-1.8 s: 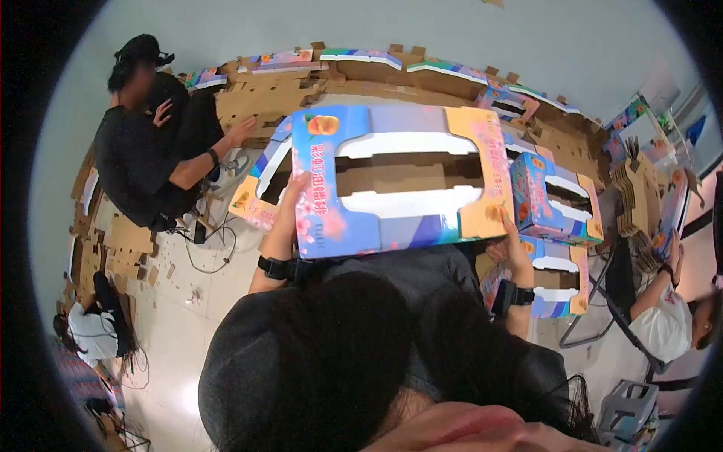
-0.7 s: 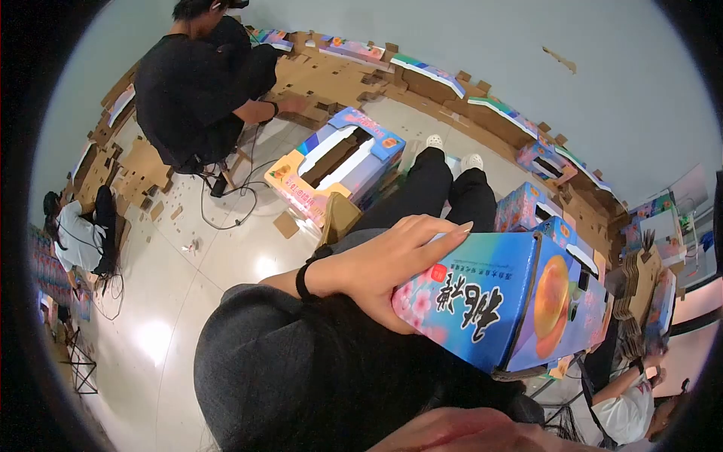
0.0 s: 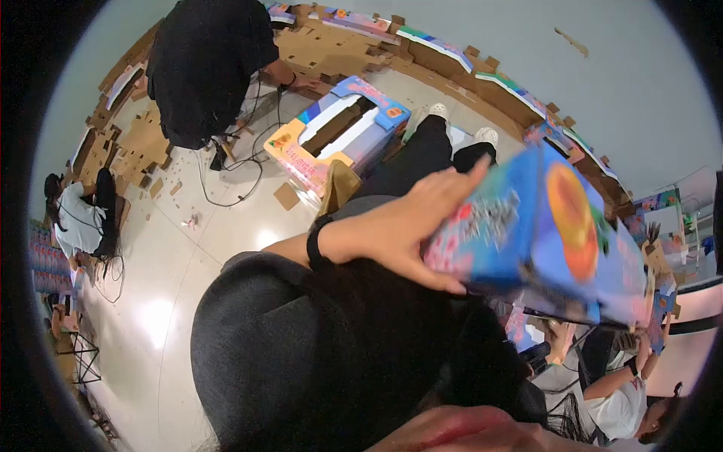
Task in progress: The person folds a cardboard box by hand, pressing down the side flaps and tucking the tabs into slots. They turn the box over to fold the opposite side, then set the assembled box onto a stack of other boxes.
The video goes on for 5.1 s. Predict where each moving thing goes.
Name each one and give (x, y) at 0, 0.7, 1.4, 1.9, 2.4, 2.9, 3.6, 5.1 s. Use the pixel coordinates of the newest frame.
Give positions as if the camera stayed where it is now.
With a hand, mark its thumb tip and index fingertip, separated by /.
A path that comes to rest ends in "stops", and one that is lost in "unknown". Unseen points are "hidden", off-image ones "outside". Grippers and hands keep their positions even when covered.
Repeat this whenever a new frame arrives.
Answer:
colorful peach-print cardboard box: (542, 237) (557, 191) (517, 153) (527, 159) (595, 303) (559, 333) (554, 315) (553, 321)
colorful peach-print cardboard box: (337, 130) (337, 130) (337, 130) (337, 130) (337, 130) (337, 130) (346, 129) (401, 64)
left hand: (450, 289)/(476, 164) (406, 145)/(410, 120) (430, 177)/(429, 150) (415, 178)/(415, 146) (398, 185)/(386, 165) (397, 188)/(382, 166) (354, 140)/(351, 122) (372, 77)/(357, 83)
right hand: (567, 317)/(565, 309) (623, 258)/(627, 237) (532, 203)/(559, 188) (484, 208)/(505, 213) (577, 312)/(577, 327) (549, 327)/(544, 343) (560, 307)/(559, 316) (542, 257)/(542, 270)

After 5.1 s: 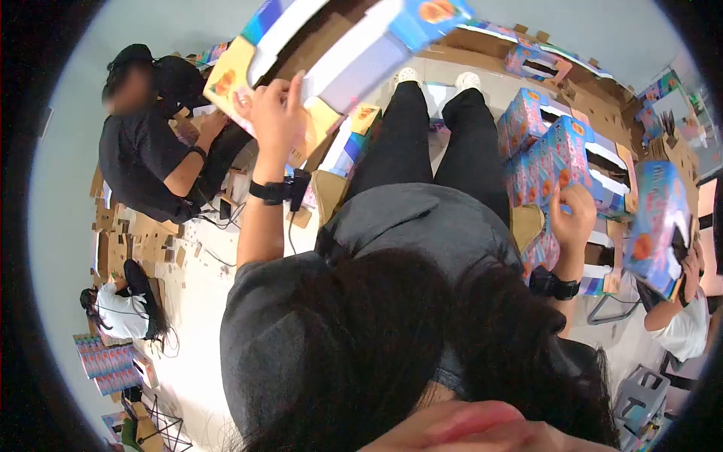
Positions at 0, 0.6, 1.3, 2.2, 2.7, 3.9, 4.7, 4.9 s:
colorful peach-print cardboard box: (333, 51) (452, 124) (448, 120) (452, 140) (461, 139) (466, 121) (570, 62) (531, 78)
left hand: (301, 81)/(294, 92) (409, 126)/(394, 132) (411, 135)/(410, 132) (370, 136)/(336, 92) (374, 152)/(332, 109) (320, 186)/(236, 124) (397, 174)/(344, 94) (408, 205)/(367, 106)
right hand: (557, 188)/(562, 202) (543, 184)/(549, 188) (467, 162)/(483, 157) (561, 271)/(550, 225) (577, 209)/(604, 163) (561, 196)/(588, 125) (592, 166)/(620, 153) (556, 173)/(567, 157)

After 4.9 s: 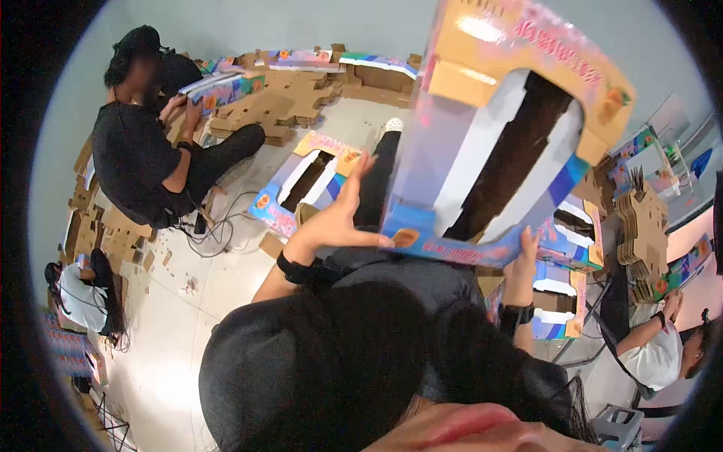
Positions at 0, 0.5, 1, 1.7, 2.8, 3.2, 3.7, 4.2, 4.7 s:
colorful peach-print cardboard box: (508, 141) (475, 145) (499, 161) (502, 166) (520, 184) (521, 186) (526, 189) (494, 163) (499, 167)
left hand: (388, 243)/(365, 152) (386, 240)/(369, 160) (382, 230)/(378, 166) (413, 226)/(401, 133) (411, 277)/(408, 165) (412, 257)/(399, 147) (413, 237)/(414, 174) (397, 215)/(402, 183) (395, 215)/(397, 181)
right hand: (522, 226)/(533, 212) (495, 228)/(505, 205) (505, 244)/(500, 221) (520, 236)/(547, 212) (574, 256)/(576, 230) (587, 256)/(580, 219) (592, 257)/(578, 231) (486, 266)/(497, 232) (472, 277)/(469, 249)

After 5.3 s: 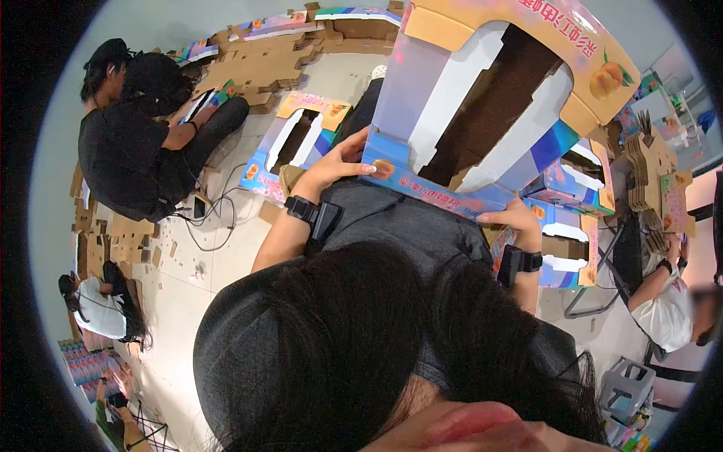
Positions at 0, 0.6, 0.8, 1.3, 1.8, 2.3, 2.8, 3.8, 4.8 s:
colorful peach-print cardboard box: (495, 107) (502, 111) (506, 94) (456, 63) (440, 97) (423, 125) (417, 116) (409, 103) (408, 123)
left hand: (373, 170)/(379, 127) (381, 177)/(362, 119) (388, 170)/(389, 138) (361, 159)/(372, 151) (337, 151)/(343, 133) (321, 179)/(312, 127) (325, 170)/(322, 133) (319, 143)/(316, 124) (302, 108)/(296, 84)
right hand: (482, 218)/(478, 187) (479, 214)/(480, 192) (475, 208)/(476, 184) (454, 196)/(446, 160) (568, 187)/(544, 166) (496, 198)/(518, 162) (493, 175)/(500, 160) (445, 162)/(462, 120) (444, 173)/(430, 133)

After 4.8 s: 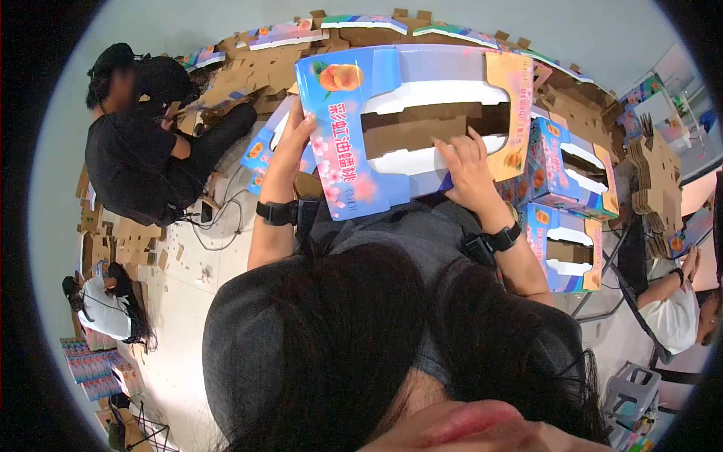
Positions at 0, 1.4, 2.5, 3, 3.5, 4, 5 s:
colorful peach-print cardboard box: (416, 130) (467, 96) (513, 106) (603, 171) (614, 210) (605, 235) (585, 245)
left hand: (313, 115)/(306, 92) (351, 169)/(342, 115) (367, 168)/(358, 98) (346, 150)/(361, 114) (277, 131)/(307, 116) stops
right hand: (450, 179)/(437, 140) (526, 138)/(517, 119) (502, 204)/(498, 175) (588, 256)/(582, 236) (597, 262)/(593, 253) (586, 281)/(580, 271) (581, 280)/(570, 270)

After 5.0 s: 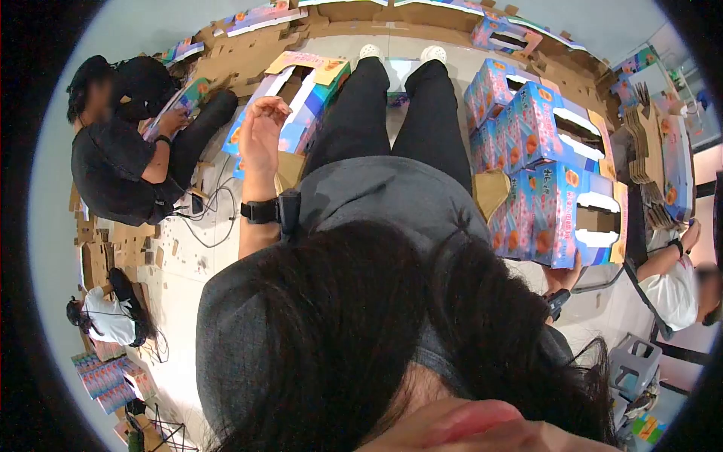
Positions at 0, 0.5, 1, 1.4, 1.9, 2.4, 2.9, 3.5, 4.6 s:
colorful peach-print cardboard box: (288, 102) (288, 102) (288, 102) (288, 102) (281, 103) (281, 91) (234, 50) (387, 26) (405, 72)
left hand: (246, 111)/(276, 102) (250, 108)/(272, 103) (248, 108)/(267, 104) (269, 143)/(261, 139) (293, 149)/(272, 120) (275, 107)/(259, 99) (230, 91)/(210, 74) (349, 132)/(333, 75) (398, 124)/(405, 77)
right hand: (579, 252)/(567, 241) (579, 246)/(558, 241) (576, 245)/(546, 264) (576, 239)/(574, 265) (535, 204)/(546, 226) (528, 206)/(540, 228) (529, 198)/(544, 212) (518, 161)/(533, 179) (426, 130)/(439, 90)

